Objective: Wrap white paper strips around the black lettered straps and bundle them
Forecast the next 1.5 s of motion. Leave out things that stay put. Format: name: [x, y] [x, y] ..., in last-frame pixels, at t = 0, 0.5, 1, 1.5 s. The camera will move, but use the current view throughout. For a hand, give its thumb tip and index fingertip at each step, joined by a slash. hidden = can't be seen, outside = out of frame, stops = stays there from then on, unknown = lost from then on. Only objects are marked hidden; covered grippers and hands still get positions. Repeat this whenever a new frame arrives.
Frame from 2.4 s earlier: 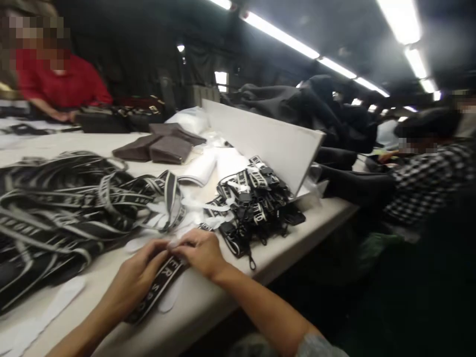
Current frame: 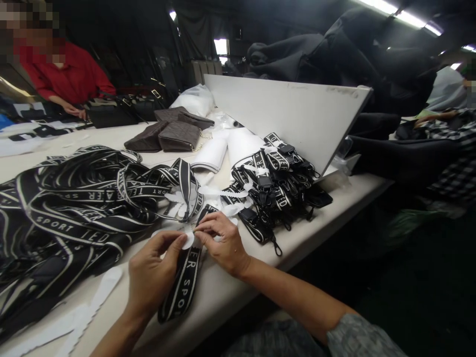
black lettered strap: [189, 263] [186, 256] [170, 237] [255, 179]
white paper strip: [189, 239] [178, 246] [163, 235] [245, 171]
left hand: [186, 238]/[184, 239] [167, 240]/[167, 242] unknown
right hand: [196, 235]/[196, 238] [181, 238]/[187, 254] [168, 241]/[191, 230] [249, 172]/[247, 176]

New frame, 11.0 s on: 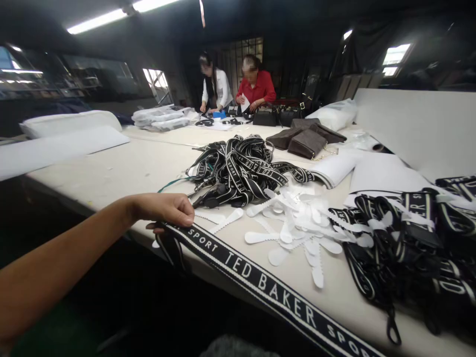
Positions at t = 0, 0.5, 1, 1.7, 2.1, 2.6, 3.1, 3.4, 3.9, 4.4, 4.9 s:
black lettered strap: [257, 281] [314, 187] [320, 169] [301, 194] [291, 204] [315, 239] [362, 243] [334, 234] [315, 233] [275, 181] [261, 177]
left hand: [193, 225]/[173, 232] [282, 210]/[255, 202] [305, 56]/[337, 30] [307, 82]/[322, 58] [296, 99]/[288, 72] [286, 167]/[282, 157] unknown

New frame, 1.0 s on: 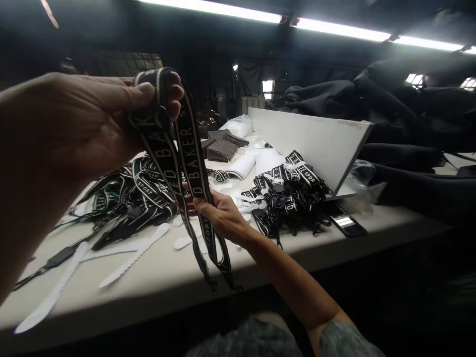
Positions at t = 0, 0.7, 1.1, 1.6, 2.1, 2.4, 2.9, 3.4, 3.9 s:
black lettered strap: [186, 164] [185, 184] [180, 193] [203, 210] [202, 194] [212, 201] [214, 210] [178, 184] [173, 187]
left hand: [141, 98]/[158, 85] [161, 111]/[162, 97] [165, 121]/[149, 102] [183, 170]/[178, 164] unknown
right hand: [192, 199]/[179, 195] [185, 192]/[176, 195] [170, 206]/[167, 205] [183, 176]/[176, 192] [182, 145]/[173, 160] [211, 148]/[203, 155] [227, 173]/[221, 179] [249, 153]/[245, 163] [211, 202]/[214, 201]

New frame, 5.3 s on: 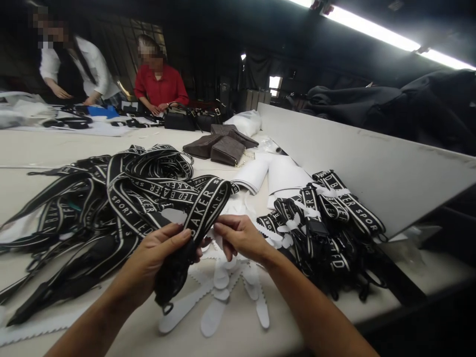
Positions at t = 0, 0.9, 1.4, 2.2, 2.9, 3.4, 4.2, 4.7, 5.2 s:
black lettered strap: [193, 238] [199, 239] [205, 243] [192, 246] [192, 268] [201, 271] [205, 274] [208, 273] [209, 270]
white paper strip: [205, 228] [225, 208] [196, 222] [202, 231] [193, 236] [201, 239] [202, 244] [205, 241] [207, 237]
left hand: [194, 233]/[198, 231] [205, 237]/[202, 229] [210, 244]/[210, 242] [200, 237]/[201, 236] [196, 237]/[193, 243] [207, 244]/[204, 249] [201, 242]/[201, 243] [204, 244]/[204, 242] [208, 236]/[201, 233]
right hand: [212, 225]/[204, 228] [228, 206]/[225, 212] [209, 242]/[219, 248] [207, 236]/[200, 235] [201, 238]/[202, 244] [201, 240]/[203, 242] [203, 243]/[207, 248] [204, 242]/[209, 244] [209, 237]/[209, 241]

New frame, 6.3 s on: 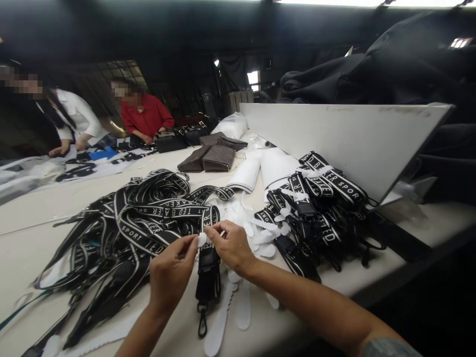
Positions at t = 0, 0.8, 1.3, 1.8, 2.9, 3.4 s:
black lettered strap: [208, 260] [226, 247] [285, 295] [278, 298] [302, 171] [302, 171]
white paper strip: [202, 239] [201, 233] [281, 283] [268, 253] [303, 173] [303, 172]
right hand: [204, 230]/[209, 236] [201, 232]/[213, 218] [286, 206]/[284, 211] [267, 255]/[265, 239] [307, 179]/[304, 171] [306, 177]/[304, 169]

